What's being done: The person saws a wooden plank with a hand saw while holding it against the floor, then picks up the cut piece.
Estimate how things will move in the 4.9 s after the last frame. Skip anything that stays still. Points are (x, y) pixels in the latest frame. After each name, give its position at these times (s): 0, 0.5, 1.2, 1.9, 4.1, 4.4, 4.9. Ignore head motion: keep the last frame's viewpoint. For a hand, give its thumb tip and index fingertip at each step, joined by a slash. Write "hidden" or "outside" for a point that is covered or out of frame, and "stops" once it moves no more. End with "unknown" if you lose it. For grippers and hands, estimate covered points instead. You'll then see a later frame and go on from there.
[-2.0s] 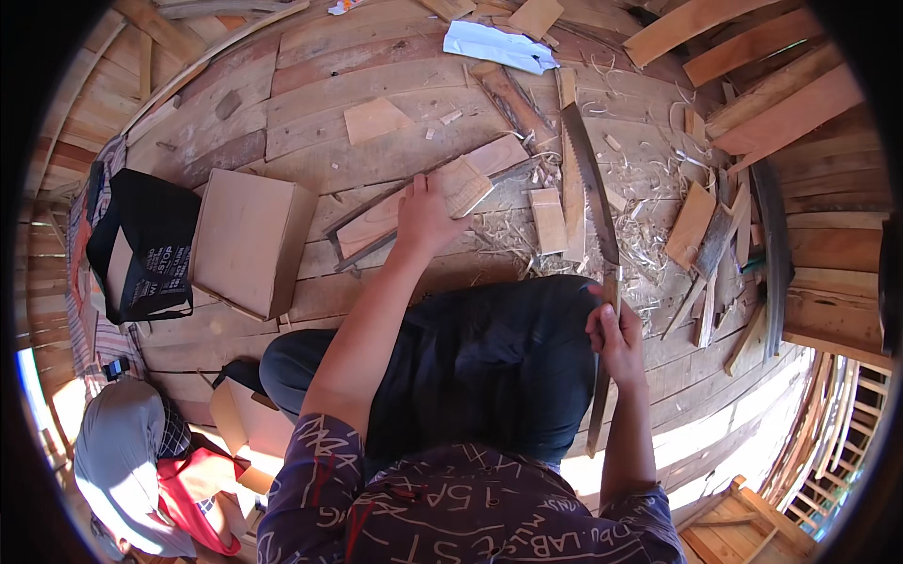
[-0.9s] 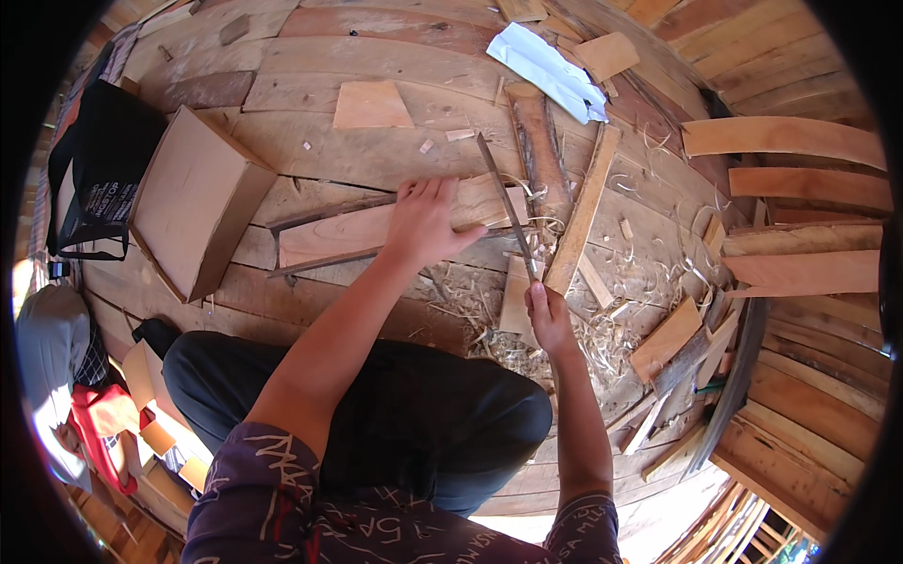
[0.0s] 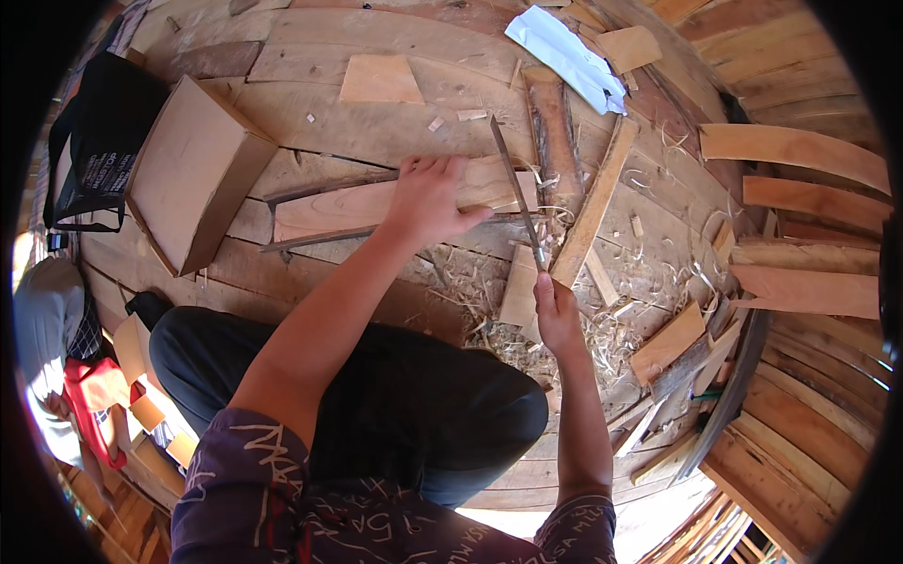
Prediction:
long-handled hand saw: (532, 234) (530, 231) (524, 234) (521, 222) (520, 200) (528, 233) (527, 211)
right hand: (540, 273)/(537, 296) (536, 277)/(533, 301) (536, 284)/(529, 315) (531, 261)/(526, 297) (524, 240)/(518, 270) (539, 278)/(535, 313) (535, 250)/(531, 286)

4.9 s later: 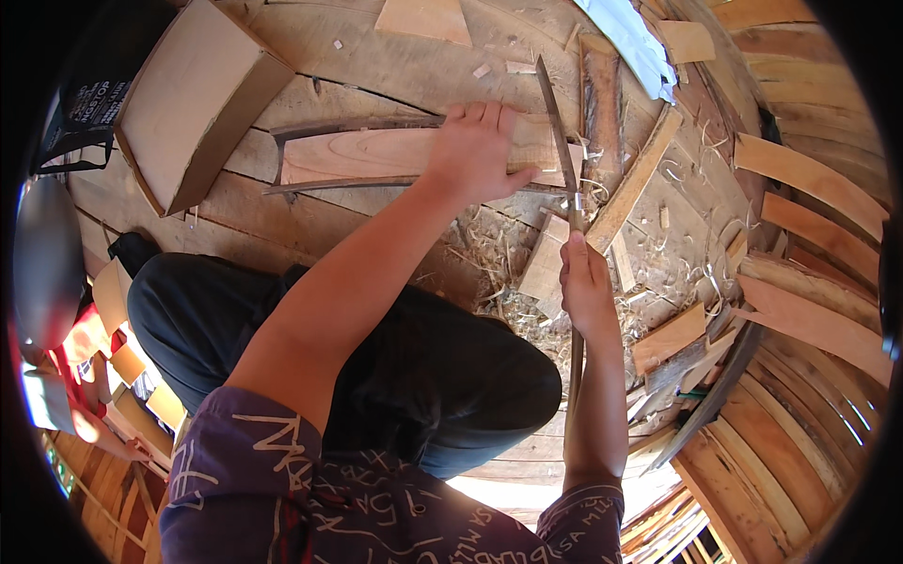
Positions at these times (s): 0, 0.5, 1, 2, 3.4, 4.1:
long-handled hand saw: (570, 180) (571, 161) (576, 176) (574, 172) (576, 183) (569, 141)
right hand: (573, 224)/(561, 260) (575, 203)/(563, 240) (584, 219)/(573, 261) (581, 223)/(568, 258) (578, 233)/(564, 265) (574, 191)/(560, 229)

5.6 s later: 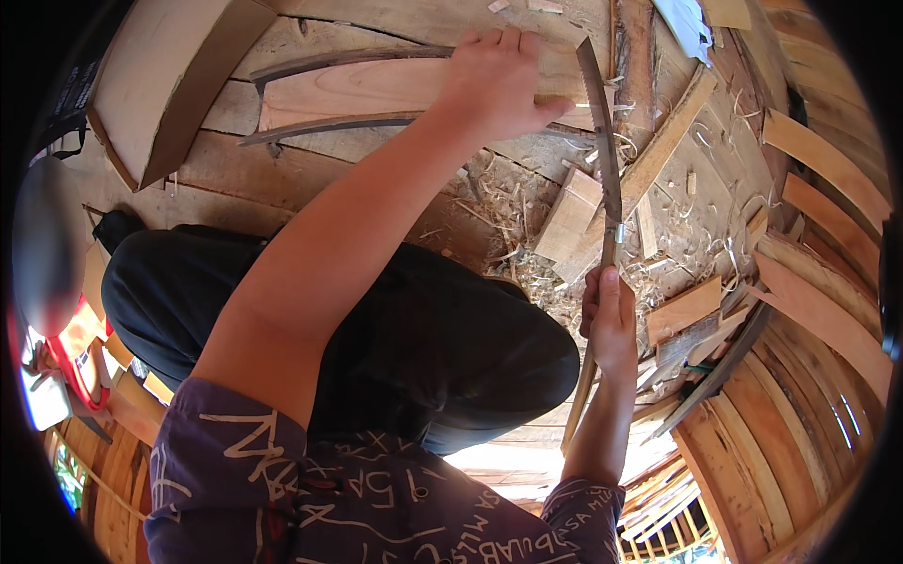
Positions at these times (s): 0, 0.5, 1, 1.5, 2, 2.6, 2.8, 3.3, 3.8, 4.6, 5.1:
long-handled hand saw: (611, 195) (601, 104) (608, 118) (609, 176) (613, 181) (604, 82) (602, 71) (671, 123) (612, 198) stops
small flat wooden piece: (555, 73) (556, 83) (559, 76) (557, 74) (557, 75) (565, 99) (563, 91) (561, 79) stops
left hand: (559, 100)/(523, 47) (560, 107)/(529, 50) (562, 102)/(526, 49) (563, 101)/(525, 49) (561, 101)/(526, 48) (561, 120)/(539, 61) (563, 120)/(541, 60) (564, 103)/(531, 50) stops
right hand: (612, 261)/(588, 291) (605, 160)/(588, 200) (604, 177)/(583, 211) (610, 241)/(584, 268) (613, 243)/(591, 285) (606, 127)/(588, 170) (613, 128)/(586, 167) (665, 177)/(632, 207) (607, 258)/(583, 285) (602, 258)/(577, 289) (610, 259)/(587, 290)

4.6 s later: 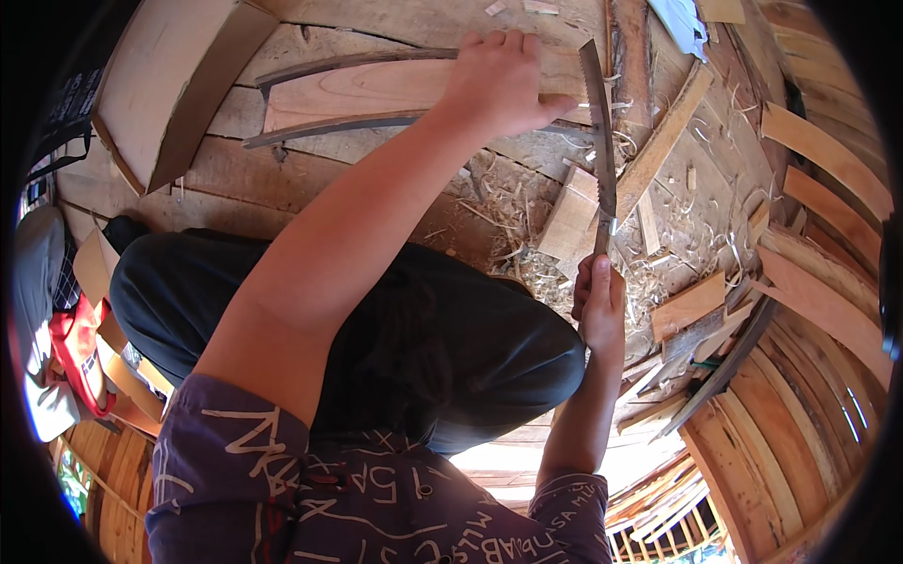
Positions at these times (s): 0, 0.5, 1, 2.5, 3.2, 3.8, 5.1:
long-handled hand saw: (607, 195) (613, 196) (607, 120) (621, 335) (628, 330) (621, 334) (621, 329)
small flat wooden piece: (557, 75) (555, 75) (550, 61) outside (285, 8) (296, 80) (386, 181)
left hand: (565, 101)/(524, 48) (563, 100)/(525, 48) (555, 91)/(517, 42) (290, 42)/(267, 5) (289, 69)/(270, 14) (297, 90)/(323, 10) (377, 208)/(393, 142)
right hand: (604, 253)/(580, 285) (612, 253)/(590, 285) (617, 164)/(605, 214) (570, 355)/(589, 358) (576, 358)/(583, 369) (573, 354)/(576, 368) (572, 352)/(575, 365)

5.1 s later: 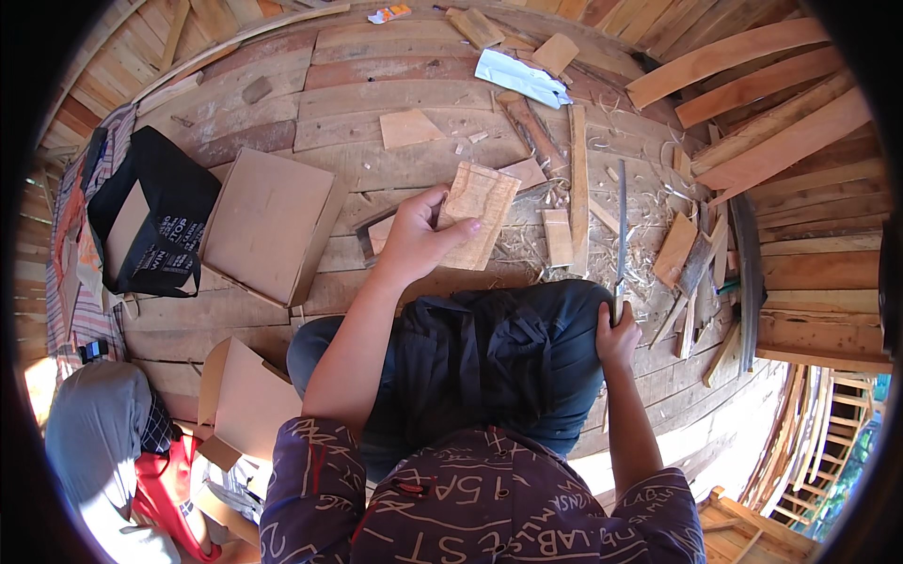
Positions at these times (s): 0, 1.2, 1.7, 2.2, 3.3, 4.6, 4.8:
long-handled hand saw: (621, 271) (550, 277) (551, 273) (551, 276) (552, 277) (540, 280) (545, 282)
small flat wooden piece: (476, 216) (467, 202) (469, 204) (467, 203) (468, 204) (468, 188) (472, 193)
left hand: (478, 223)/(471, 204) (469, 216)/(450, 211) (470, 218)/(452, 213) (469, 219)/(457, 210) (465, 228)/(458, 209) (447, 212)/(449, 198) (455, 217)/(458, 203)
right hand: (604, 302)/(615, 313) (578, 321)/(583, 323) (579, 319)/(582, 321) (576, 317)/(580, 322) (574, 317)/(582, 321) stops

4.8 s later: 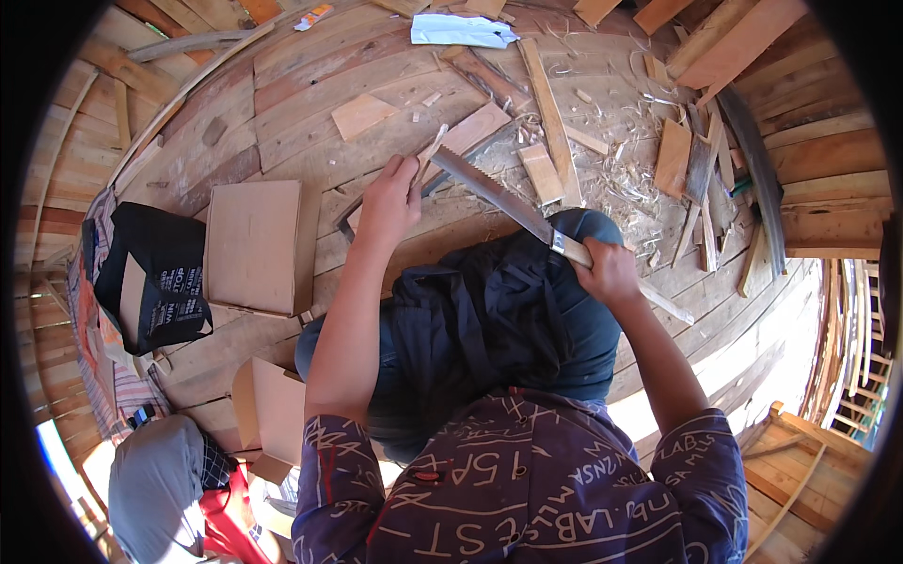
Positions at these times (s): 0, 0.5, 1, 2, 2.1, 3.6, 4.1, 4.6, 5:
long-handled hand saw: (535, 223) (543, 224) (541, 215) (544, 179) (543, 177) (557, 155) (561, 148) (562, 149) (562, 159)
small flat wooden piece: (427, 155) (430, 163) (421, 166) (444, 146) (444, 143) (462, 135) (451, 117) (458, 117) (467, 133)
left hand: (418, 184)/(415, 169) (426, 196)/(418, 179) (424, 198)/(409, 171) (408, 241)/(397, 217) (408, 242)/(397, 218) (424, 268)/(407, 252) stops
right hand: (571, 257)/(587, 256) (576, 258)/(589, 259) (569, 249)/(583, 251) (566, 203)/(582, 241) (567, 201)/(584, 240) (584, 191)/(591, 203) (585, 190)/(597, 200) stops

